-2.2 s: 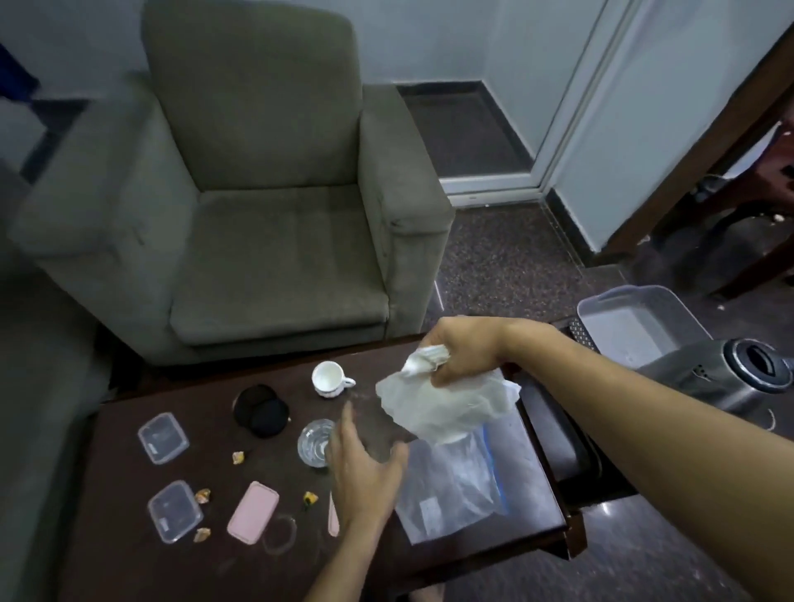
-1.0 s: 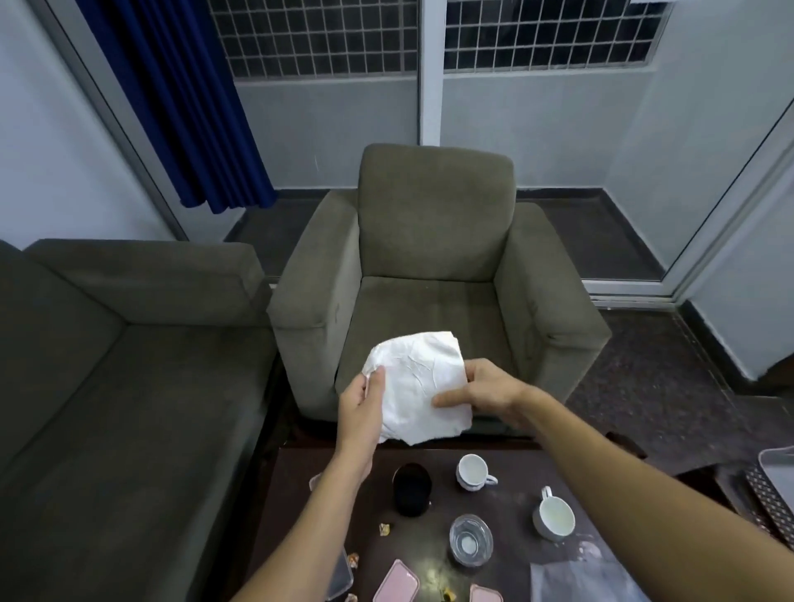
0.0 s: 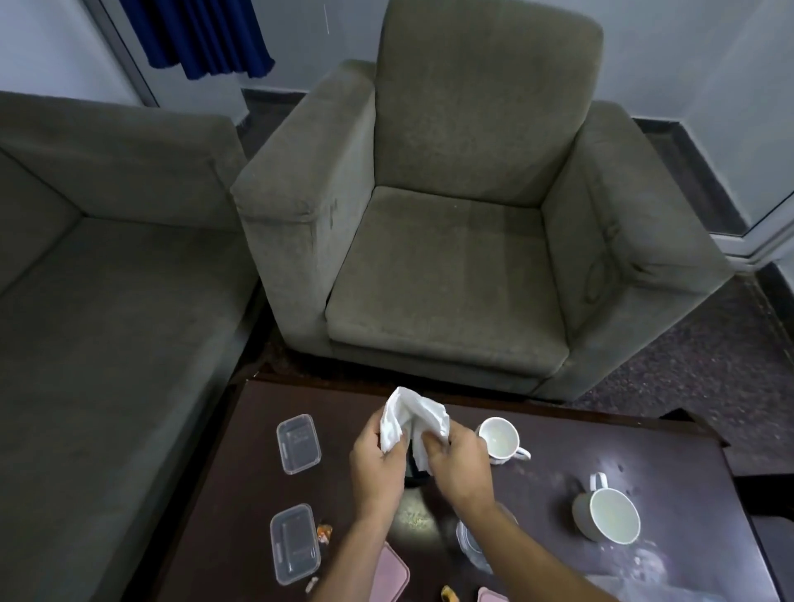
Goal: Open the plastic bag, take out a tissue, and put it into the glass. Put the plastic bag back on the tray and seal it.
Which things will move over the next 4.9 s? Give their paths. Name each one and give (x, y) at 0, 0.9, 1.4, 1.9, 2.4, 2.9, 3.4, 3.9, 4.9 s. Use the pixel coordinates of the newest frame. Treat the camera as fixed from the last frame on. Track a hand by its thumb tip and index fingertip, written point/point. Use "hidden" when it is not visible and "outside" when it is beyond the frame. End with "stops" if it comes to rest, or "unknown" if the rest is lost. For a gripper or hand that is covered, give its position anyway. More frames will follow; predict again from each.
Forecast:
white paper tissue: (413, 420) (413, 430) (421, 418) (414, 418) (415, 438) (409, 438) (412, 438) (415, 444) (421, 456)
clear zip bag with blue seal: (651, 591) (651, 591) (651, 591) (651, 591) (651, 591) (651, 591) (651, 591) (651, 591) outside
left hand: (403, 434)/(404, 411) (397, 444)/(402, 417) (391, 443)/(405, 416) (386, 461)/(399, 414) (395, 455)/(396, 430) (395, 453)/(390, 440) (395, 454)/(396, 425) (471, 406)/(469, 368) outside
right hand: (433, 439)/(425, 448) (434, 429)/(429, 412) (390, 461)/(386, 449) (377, 464)/(381, 443) (436, 431)/(450, 411) (437, 439)/(433, 429) (433, 438)/(436, 438) (497, 374)/(500, 407) outside

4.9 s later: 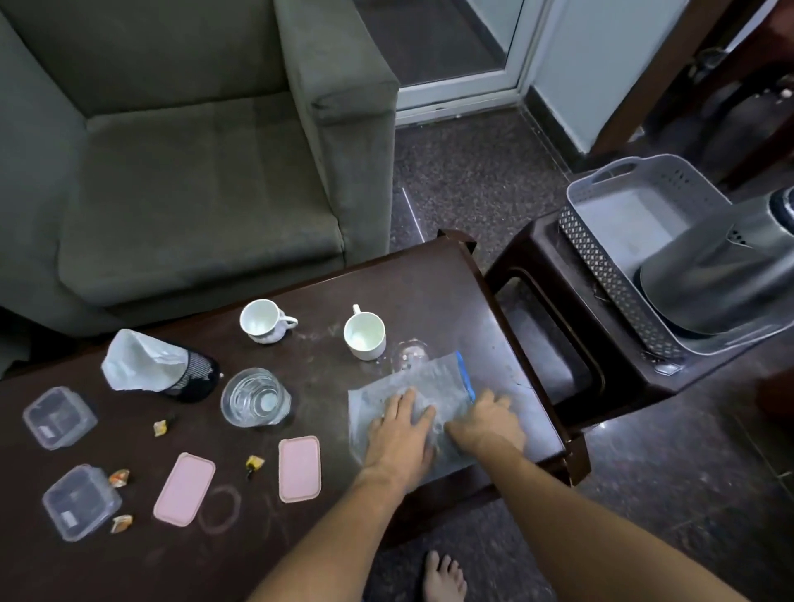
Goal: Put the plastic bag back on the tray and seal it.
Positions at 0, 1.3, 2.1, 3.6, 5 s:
clear zip bag with blue seal: (409, 410) hidden hidden outside (609, 184)

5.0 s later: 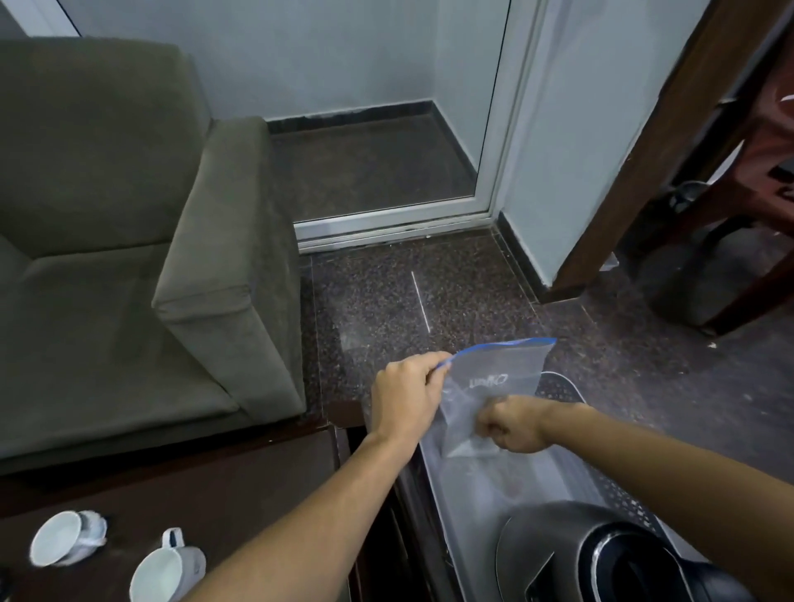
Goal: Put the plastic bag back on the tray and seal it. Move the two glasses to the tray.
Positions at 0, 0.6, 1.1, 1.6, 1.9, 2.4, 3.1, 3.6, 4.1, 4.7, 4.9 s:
clear zip bag with blue seal: (494, 395) (490, 403) (496, 403) (487, 424) stops
small white cup: (66, 537) (66, 537) (66, 537) (66, 537) (66, 537) (66, 537) (54, 540) (89, 536) (246, 493) (462, 451) (472, 454)
larger white mug: (166, 575) (166, 575) (166, 575) (166, 575) (166, 575) (166, 575) (158, 585) (172, 569) (409, 427) (544, 428) (542, 424)
left hand: (447, 361)/(448, 349) (452, 366)/(456, 352) (450, 370)/(453, 357) (454, 387)/(435, 346) unknown
right hand: (501, 435)/(488, 436) (460, 456)/(467, 450) (464, 438)/(486, 421) (474, 431)/(504, 430) (396, 416)/(409, 420) outside (122, 590)/(153, 538) (127, 585)/(178, 532) (359, 435)/(415, 421) (516, 425)/(556, 410) (515, 425)/(544, 409)

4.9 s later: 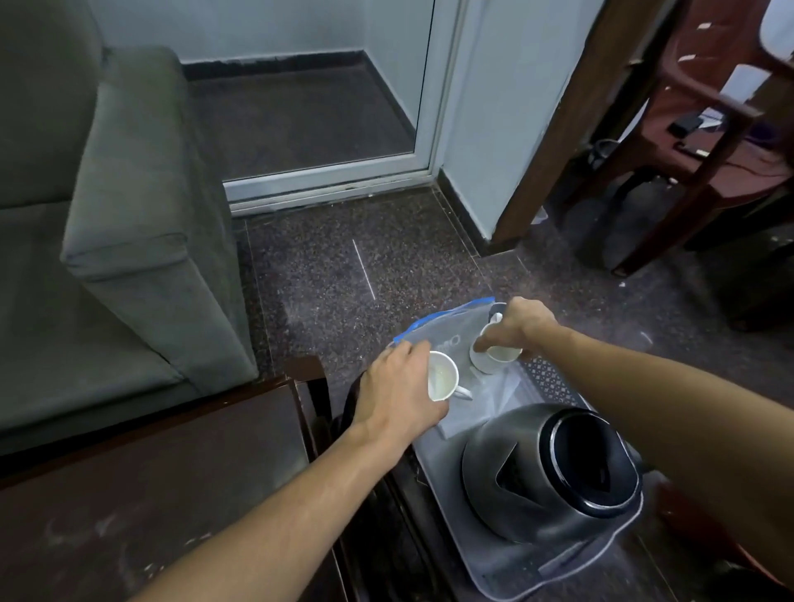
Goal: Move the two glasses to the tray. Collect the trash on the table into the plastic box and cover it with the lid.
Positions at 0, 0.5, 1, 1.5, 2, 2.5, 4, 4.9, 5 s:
small white cup: (438, 376) (469, 380) (503, 376) (505, 378) (519, 387) (515, 390) hidden hidden hidden
left hand: (444, 394)/(427, 361) (469, 400)/(463, 349) (527, 396)/(491, 364) (530, 396)/(498, 364) (501, 365)/(490, 366) (460, 337)/(460, 343) outside outside outside
right hand: (473, 350)/(496, 335) (479, 328)/(514, 319) (529, 373)/(548, 379) (519, 382)/(528, 394) (543, 381)/(551, 396) (511, 330)/(534, 345) outside outside outside

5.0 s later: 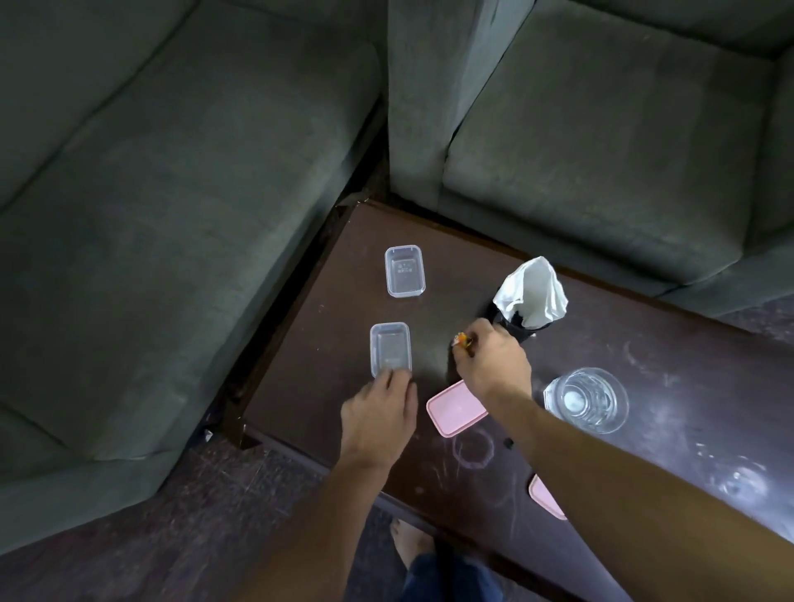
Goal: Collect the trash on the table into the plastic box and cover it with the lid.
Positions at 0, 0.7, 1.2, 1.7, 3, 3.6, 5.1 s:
small clear plastic box: (391, 349) (391, 349) (391, 349) (390, 348) (391, 351) (390, 354) outside
pink plastic lid: (455, 408) (455, 408) (455, 408) (444, 419) (393, 349) (390, 350) outside
orange crumpled scrap: (462, 340) (396, 340) (396, 340) (396, 340) hidden hidden hidden
pale yellow crumpled scrap: hidden hidden (441, 327) (384, 340) hidden hidden hidden
left hand: (410, 387)/(404, 385) (415, 400)/(410, 391) (381, 341)/(378, 342) (362, 335)/(362, 340) (376, 340)/(374, 336) (370, 344)/(373, 340) outside
right hand: (460, 340)/(471, 338) (446, 336)/(451, 329) (442, 329)/(453, 329) (421, 383)/(453, 359) (395, 381)/(393, 323) (407, 369)/(392, 330) outside

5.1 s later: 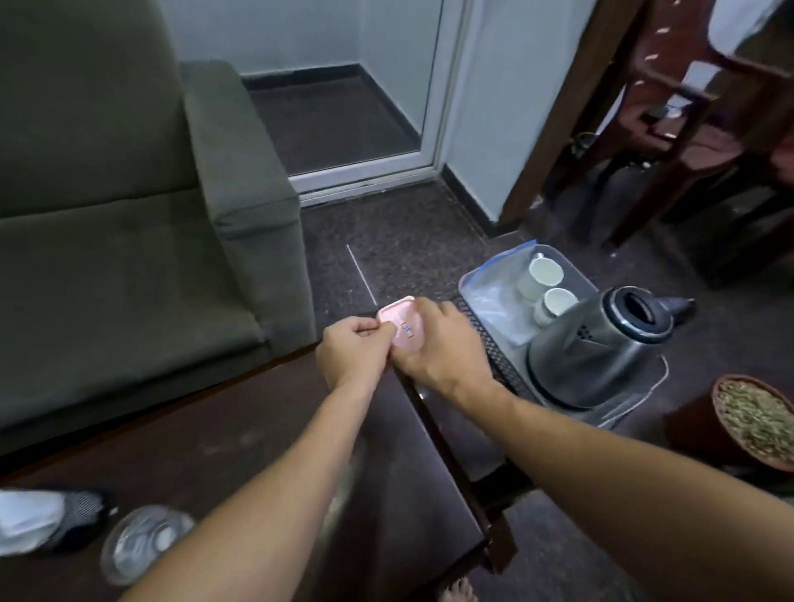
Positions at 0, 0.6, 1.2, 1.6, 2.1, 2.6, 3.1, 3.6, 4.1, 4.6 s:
small clear plastic box: (401, 330) (517, 329) (514, 349) hidden hidden hidden hidden hidden hidden hidden
pink plastic lid: (401, 323) (516, 322) (512, 344) hidden hidden hidden hidden hidden hidden hidden
left hand: (390, 328)/(388, 326) (495, 291)/(491, 309) (432, 273)/(427, 299) (254, 350)/(260, 371) outside outside outside outside outside outside
right hand: (386, 343)/(413, 317) (503, 322)/(510, 300) (498, 346)/(501, 321) (278, 378)/(290, 378) outside outside outside outside outside/(197, 581) outside/(131, 601)

